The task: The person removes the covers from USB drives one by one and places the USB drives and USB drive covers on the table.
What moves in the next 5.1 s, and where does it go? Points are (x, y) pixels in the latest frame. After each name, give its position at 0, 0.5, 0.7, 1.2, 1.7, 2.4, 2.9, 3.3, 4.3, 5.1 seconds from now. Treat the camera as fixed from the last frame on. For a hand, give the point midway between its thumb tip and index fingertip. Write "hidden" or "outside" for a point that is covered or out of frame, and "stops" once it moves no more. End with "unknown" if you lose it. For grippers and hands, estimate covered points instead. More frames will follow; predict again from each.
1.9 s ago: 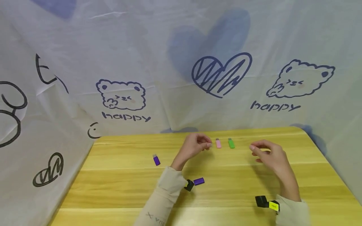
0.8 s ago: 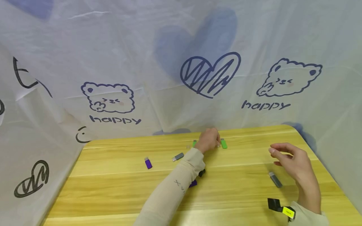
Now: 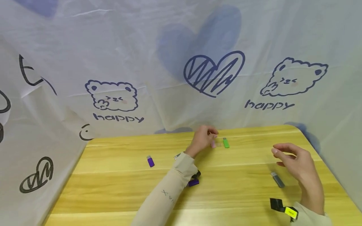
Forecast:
gray USB drive: (278, 181) (278, 181) (278, 181) (278, 181) (278, 181) (276, 175) (275, 173) (265, 163) (212, 144) (195, 145)
clear USB cover: (274, 175) (274, 175) (274, 175) hidden hidden (272, 174) (272, 172) (259, 161) (208, 141) (191, 140)
left hand: (214, 133) (198, 136) (193, 137) (187, 139) (183, 139) (178, 139) (176, 139) (178, 140) (183, 141) (185, 140)
right hand: (266, 146) (258, 145) (256, 145) (247, 149) (255, 157) (267, 171) (268, 169) (254, 159) (209, 142) (194, 142)

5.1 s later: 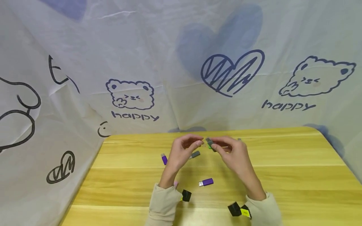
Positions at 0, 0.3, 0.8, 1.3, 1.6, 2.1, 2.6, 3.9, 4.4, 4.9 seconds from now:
gray USB drive: (212, 144) (209, 147) (208, 147) (215, 147) (214, 147) (199, 142) (194, 143) stops
clear USB cover: (208, 139) (205, 141) (203, 143) (188, 139) (188, 140) (182, 140) (181, 140) (186, 143) (190, 142) (189, 145)
left hand: (200, 139) (202, 140) (200, 141) (186, 138) (186, 138) (181, 138) (180, 138) (183, 140) (188, 140) (188, 141)
right hand: (209, 141) (207, 143) (205, 144) (212, 145) (211, 143) (197, 138) (193, 140) (209, 143) (226, 143) (245, 141)

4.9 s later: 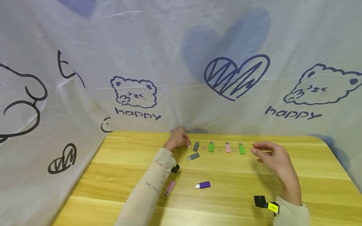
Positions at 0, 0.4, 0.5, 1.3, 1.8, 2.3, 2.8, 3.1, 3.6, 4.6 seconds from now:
gray USB drive: (194, 156) (194, 156) (194, 156) (194, 156) (194, 156) (192, 157) (191, 159) (192, 158) (204, 154) (203, 152)
clear USB cover: (189, 158) (189, 158) (189, 158) (189, 158) (189, 158) (188, 158) (188, 161) (189, 158) (200, 153) (201, 150)
left hand: (188, 142) (187, 140) (186, 139) (177, 142) (173, 141) (169, 140) (167, 139) (169, 139) (176, 140) (190, 147)
right hand: (246, 146) (243, 146) (242, 146) (216, 149) (204, 151) (189, 155) (188, 158) (189, 156) (198, 152) (200, 150)

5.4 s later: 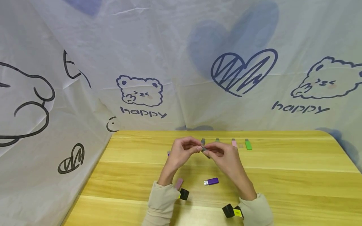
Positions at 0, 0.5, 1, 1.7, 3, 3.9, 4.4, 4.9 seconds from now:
clear USB cover: (203, 148) (202, 148) (201, 147) (188, 139) (183, 141) (186, 147) (193, 154) (194, 156)
left hand: (200, 145) (199, 144) (199, 144) (188, 138) (181, 140) (184, 145) (190, 152) (193, 153)
right hand: (202, 148) (201, 147) (201, 147) (202, 149) (202, 149) (201, 154) (211, 148) (241, 144)

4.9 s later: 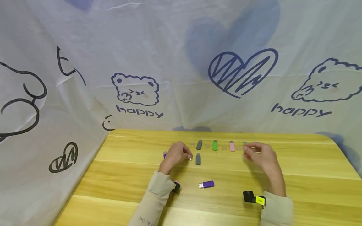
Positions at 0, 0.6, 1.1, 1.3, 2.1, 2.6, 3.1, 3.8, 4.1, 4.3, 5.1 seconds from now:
purple USB drive: (208, 185) (208, 185) (208, 185) (208, 185) (208, 185) (206, 185) (208, 181) (208, 166) stops
clear USB cover: (201, 186) (201, 186) (201, 186) (201, 186) (201, 186) (200, 186) (201, 180) (204, 162) (204, 159) (202, 157) (201, 160)
left hand: (190, 155) (187, 151) (176, 146) (174, 145) (171, 144) (172, 144) (175, 145) (190, 151) (196, 153) (198, 154) (200, 157)
right hand: (239, 146) (240, 147) (235, 146) (232, 145) (200, 175) (200, 183) (200, 178) (204, 162) (204, 158) stops

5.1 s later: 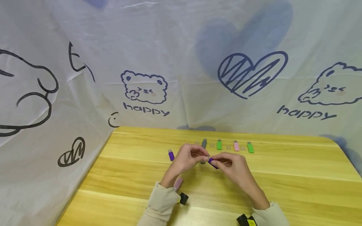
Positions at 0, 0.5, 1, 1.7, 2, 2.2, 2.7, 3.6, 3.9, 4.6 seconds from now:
purple USB drive: (213, 163) (214, 163) (221, 164) (225, 158) (221, 161) stops
clear USB cover: (208, 159) (208, 160) (195, 151) (195, 150) (196, 151) (197, 152) (200, 155) (213, 155) (213, 159) (213, 160)
left hand: (207, 155) (206, 156) (195, 149) (194, 149) (195, 149) (195, 150) (198, 153) (210, 152) (212, 154) (212, 155)
right hand: (209, 158) (209, 159) (216, 159) (222, 153) (219, 155) (217, 155) (217, 155) (245, 149) (275, 149) (288, 152)

